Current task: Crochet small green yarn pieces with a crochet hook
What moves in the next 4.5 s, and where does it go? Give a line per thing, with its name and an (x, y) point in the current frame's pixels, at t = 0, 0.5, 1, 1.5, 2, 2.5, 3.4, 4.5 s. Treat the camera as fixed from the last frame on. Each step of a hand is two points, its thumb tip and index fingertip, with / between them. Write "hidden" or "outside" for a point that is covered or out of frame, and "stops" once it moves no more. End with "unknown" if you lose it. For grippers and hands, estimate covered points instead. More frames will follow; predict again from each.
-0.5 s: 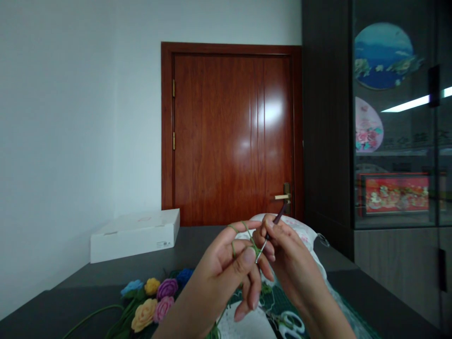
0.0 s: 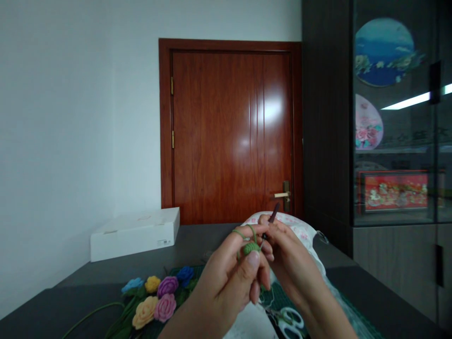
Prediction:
purple-handled crochet hook: (270, 223) (265, 226) (267, 236) (266, 288) (254, 319) (254, 320) (268, 317) (260, 315)
small green crochet piece: (251, 249) (252, 251) (252, 252) (249, 313) outside outside outside outside
left hand: (260, 251)/(270, 235) (255, 242)/(263, 237) (255, 246)/(258, 245) (253, 309)/(241, 308) (243, 326)/(238, 329) outside/(238, 293) outside/(235, 286) (243, 337)/(229, 285)
right hand: (261, 219)/(264, 236) (257, 223)/(259, 239) (258, 233)/(261, 249) (253, 286)/(258, 305) (249, 306)/(254, 328) (250, 306)/(251, 326) (253, 322)/(251, 328) (255, 310)/(254, 323)

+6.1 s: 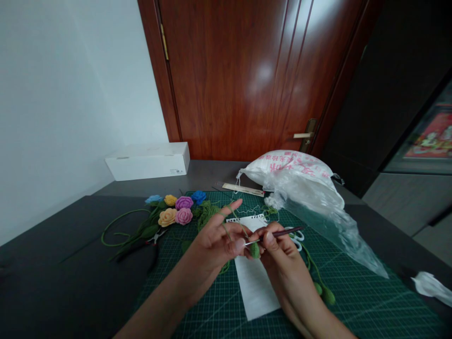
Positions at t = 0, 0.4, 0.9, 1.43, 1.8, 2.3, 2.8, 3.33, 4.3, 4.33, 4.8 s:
purple-handled crochet hook: (278, 234) (278, 238) (278, 241) (285, 268) (291, 297) (293, 236) (269, 230) (271, 221) (278, 214) (277, 215) (275, 219)
small green crochet piece: (255, 250) (255, 254) (248, 251) (244, 251) (250, 259) (247, 262) (239, 246) (245, 241) (253, 247) (251, 248) (240, 234)
left hand: (250, 243)/(243, 205) (257, 259)/(236, 204) (256, 257)/(231, 205) (253, 256)/(213, 197) (253, 257)/(246, 224) (251, 260)/(245, 213) (244, 244)/(239, 241) (239, 237)/(239, 226) (261, 260)/(252, 242) (262, 261)/(253, 244) (243, 232)/(242, 239)
right hand: (267, 232)/(264, 245) (264, 237)/(260, 246) (261, 240)/(259, 244) (251, 253)/(257, 257) (259, 264)/(256, 269) (287, 237)/(280, 244) (259, 232)/(258, 253) (267, 223)/(269, 233) (271, 219)/(269, 230) (270, 219)/(268, 231) (267, 220)/(265, 234)

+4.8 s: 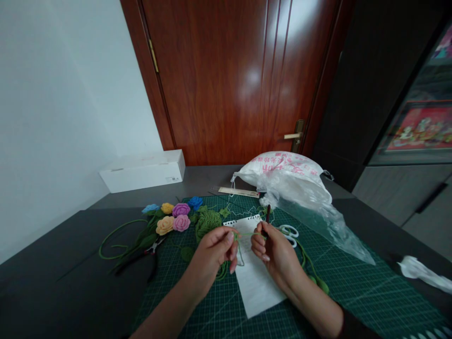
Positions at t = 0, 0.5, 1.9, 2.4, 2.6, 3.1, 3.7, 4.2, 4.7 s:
purple-handled crochet hook: (268, 218) (281, 211) (256, 242) stops
small green crochet piece: (235, 235) (232, 236) (235, 242) (233, 237) (233, 238) (229, 236) (223, 235) (228, 238) (240, 254)
tuft of white stuffing: (269, 200) (269, 200) (269, 200) (269, 200) (269, 200) (269, 200) (275, 202) (258, 211) (240, 230)
left hand: (238, 233)/(239, 240) (236, 228)/(231, 247) (236, 237)/(237, 242) (236, 232)/(235, 241) (235, 230)/(234, 239) (233, 233)/(225, 242) (228, 225)/(220, 234) (231, 229)/(226, 233) (247, 242)/(242, 238)
right hand: (260, 220)/(260, 234) (270, 215)/(265, 227) (235, 242)/(233, 248) (241, 233)/(246, 247) (239, 233)/(243, 248) (266, 211)/(264, 209) (276, 201)/(279, 197) (265, 207)/(269, 211) (249, 220)/(251, 222)

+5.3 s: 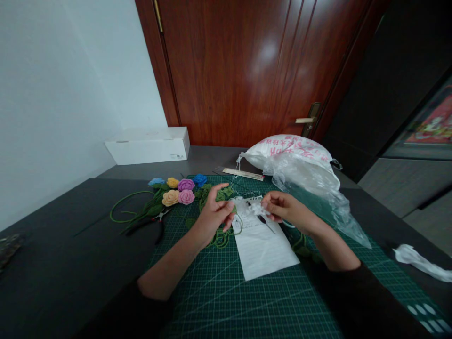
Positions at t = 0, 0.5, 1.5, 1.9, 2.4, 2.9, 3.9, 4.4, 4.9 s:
small green crochet piece: (233, 211) (232, 209) (232, 209) (236, 212) (231, 207) (232, 208) (235, 216) (237, 217) (238, 218)
black tweezers: hidden (275, 208) (275, 208) (276, 212) (276, 205) (264, 212) (264, 207) (262, 211) (266, 206)
left hand: (239, 200)/(229, 186) (235, 199)/(233, 205) (235, 199)/(236, 208) (240, 209)/(238, 212) (237, 204)/(234, 210) (236, 204)/(235, 209) (243, 211)/(237, 216) (249, 218)/(243, 221) (244, 222)/(243, 219)
right hand: (262, 204)/(265, 209) (280, 204)/(282, 208) (286, 213)/(282, 212) (282, 221)/(283, 225) (267, 200)/(269, 211) (255, 220)/(259, 216) (253, 207)/(258, 209) (247, 213)/(250, 216) (255, 207)/(258, 209)

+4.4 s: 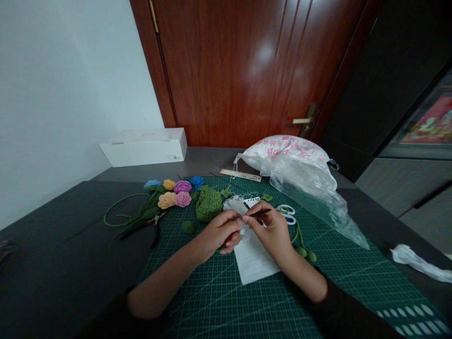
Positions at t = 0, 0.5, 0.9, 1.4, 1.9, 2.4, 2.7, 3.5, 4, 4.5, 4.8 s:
black tweezers: (258, 214) (263, 209) (257, 212) (252, 219) (255, 215) (257, 214) (253, 219) (257, 215) (251, 220) (255, 219) (255, 219)
left hand: (245, 221)/(240, 224) (241, 225)/(240, 222) (242, 224)/(241, 221) (241, 228)/(241, 224) (239, 225)/(239, 223) (238, 224)/(239, 223) (239, 225)/(239, 226) stops
right hand: (244, 215)/(247, 219) (252, 209)/(255, 212) (248, 213)/(251, 215) (244, 219)/(244, 223) (247, 216)/(248, 219) (248, 215)/(251, 218) (244, 219)/(245, 223) (249, 216)/(250, 220) (242, 221)/(242, 226) (246, 219)/(247, 223) (246, 218)/(246, 223)

